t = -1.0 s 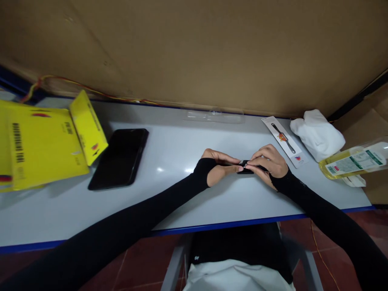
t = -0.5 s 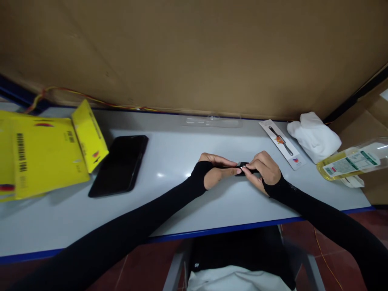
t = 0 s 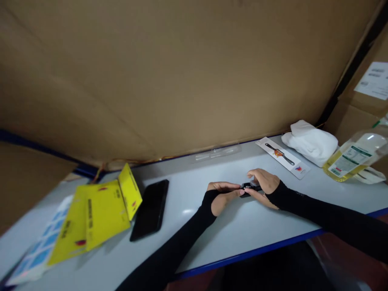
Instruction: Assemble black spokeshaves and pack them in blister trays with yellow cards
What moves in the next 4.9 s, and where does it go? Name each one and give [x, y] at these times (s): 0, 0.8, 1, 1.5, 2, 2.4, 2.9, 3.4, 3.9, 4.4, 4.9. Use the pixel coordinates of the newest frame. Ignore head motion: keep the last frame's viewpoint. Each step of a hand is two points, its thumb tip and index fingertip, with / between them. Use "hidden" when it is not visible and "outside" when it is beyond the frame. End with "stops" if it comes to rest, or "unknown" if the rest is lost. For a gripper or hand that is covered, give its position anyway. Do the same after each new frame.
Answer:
black watch-shaped spokeshave: [246, 188] [258, 161] [264, 155] [257, 158] [240, 163] [240, 167] [235, 166] [236, 166] [235, 169] [241, 171] [246, 161]
clear plastic blister tray: [218, 152] [219, 150] [221, 138] [226, 162] [227, 163] [231, 165] [230, 166] [233, 168] [235, 171] stops
left hand: [246, 190]/[240, 187] [226, 156]/[222, 148] [221, 143]/[218, 137] [223, 156]/[227, 157] [224, 158]/[229, 160] [235, 161]/[234, 158] [228, 160]/[230, 157] [238, 165]/[235, 156] [229, 159]/[231, 156] [239, 166]/[237, 156] [237, 163]/[243, 161]
right hand: [246, 188]/[247, 179] [253, 166]/[260, 167] [257, 163]/[266, 163] [251, 163]/[257, 162] [240, 170]/[243, 156] [242, 175]/[244, 160] [247, 172]/[245, 169] [246, 170]/[247, 171] [252, 174]/[249, 170] [246, 172]/[246, 168] [253, 162]/[249, 162]

